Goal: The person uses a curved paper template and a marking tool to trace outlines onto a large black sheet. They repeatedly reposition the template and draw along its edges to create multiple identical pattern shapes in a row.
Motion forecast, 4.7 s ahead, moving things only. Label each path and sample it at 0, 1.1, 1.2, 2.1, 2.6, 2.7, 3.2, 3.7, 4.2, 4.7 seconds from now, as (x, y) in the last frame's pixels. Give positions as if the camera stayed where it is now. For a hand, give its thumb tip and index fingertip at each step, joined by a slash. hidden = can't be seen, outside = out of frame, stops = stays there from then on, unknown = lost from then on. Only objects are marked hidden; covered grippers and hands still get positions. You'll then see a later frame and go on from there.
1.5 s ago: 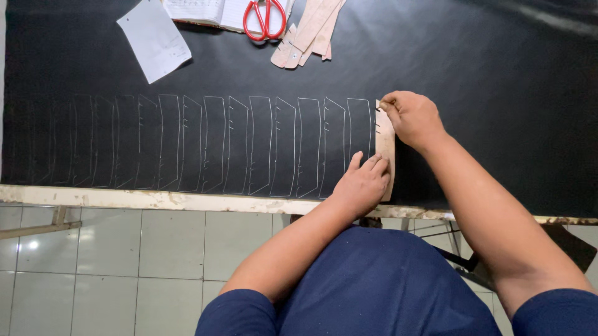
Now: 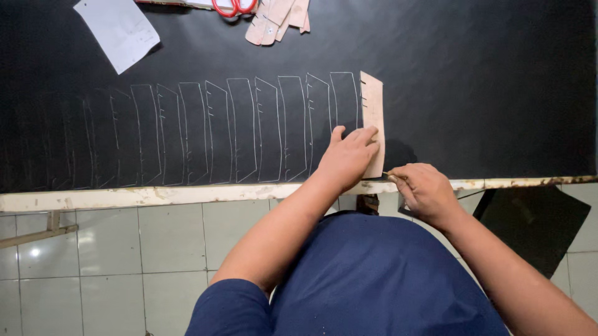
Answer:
curved pink paper template: (373, 124) (373, 124) (373, 124) (394, 144) (393, 122) stops
small gold marking pen: (392, 175) (375, 141) (374, 140) (402, 148) (415, 152) (414, 155) (410, 159) (408, 159) (409, 145) (387, 132)
left hand: (368, 155)/(376, 145) (358, 139)/(373, 135) (353, 140)/(374, 132) (371, 127)/(378, 119) (381, 168)/(382, 129) (382, 168)/(382, 129) (381, 168)/(382, 128) (380, 164)/(381, 129) (384, 164)/(390, 152) (391, 165)/(389, 143)
right hand: (393, 178)/(392, 172) (375, 146)/(374, 139) (377, 142)/(378, 137) (426, 159)/(413, 165) (399, 154)/(402, 146) (399, 155)/(401, 145) (396, 163)/(400, 144) (395, 164)/(398, 143) (405, 146)/(404, 140) (387, 130)/(389, 131)

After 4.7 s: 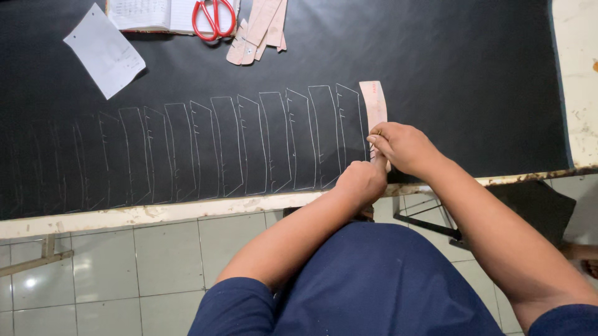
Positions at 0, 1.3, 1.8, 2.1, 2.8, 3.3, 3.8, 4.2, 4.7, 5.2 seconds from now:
curved pink paper template: (377, 129) (378, 133) (378, 132) (376, 131) (377, 130) (377, 131) (377, 131) (377, 130) (376, 130) (401, 154)
small gold marking pen: (371, 140) (388, 80) (397, 171) (397, 174) (383, 185) (380, 172) (380, 156) (380, 149) (400, 163) (408, 159)
left hand: (378, 171)/(376, 150) (378, 170)/(381, 161) (374, 168)/(376, 164) (369, 169)/(380, 149) (364, 159)/(375, 155) (369, 157)/(374, 154) (364, 152)/(373, 154) (360, 150)/(375, 145) (372, 151)/(361, 145) (376, 138)/(385, 130)
right hand: (370, 138)/(373, 139) (386, 77)/(387, 77) (399, 173)/(401, 170) (396, 176)/(398, 173) (383, 188)/(382, 185) (383, 174)/(381, 170) (381, 157)/(382, 152) (379, 152)/(379, 147) (403, 160)/(389, 161) (428, 167)/(417, 171)

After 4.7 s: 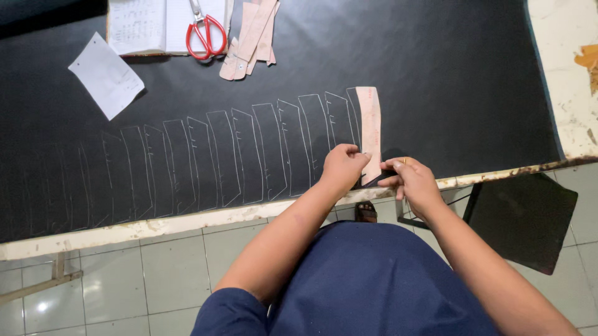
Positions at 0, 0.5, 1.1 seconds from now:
curved pink paper template: (371, 134) (397, 156) (386, 134)
small gold marking pen: (396, 165) (404, 161) (413, 156)
left hand: (368, 155)/(357, 150) (371, 142)/(378, 134) (379, 168)/(376, 135)
right hand: (399, 162)/(386, 164) (425, 167)/(414, 173) (395, 160)/(400, 152)

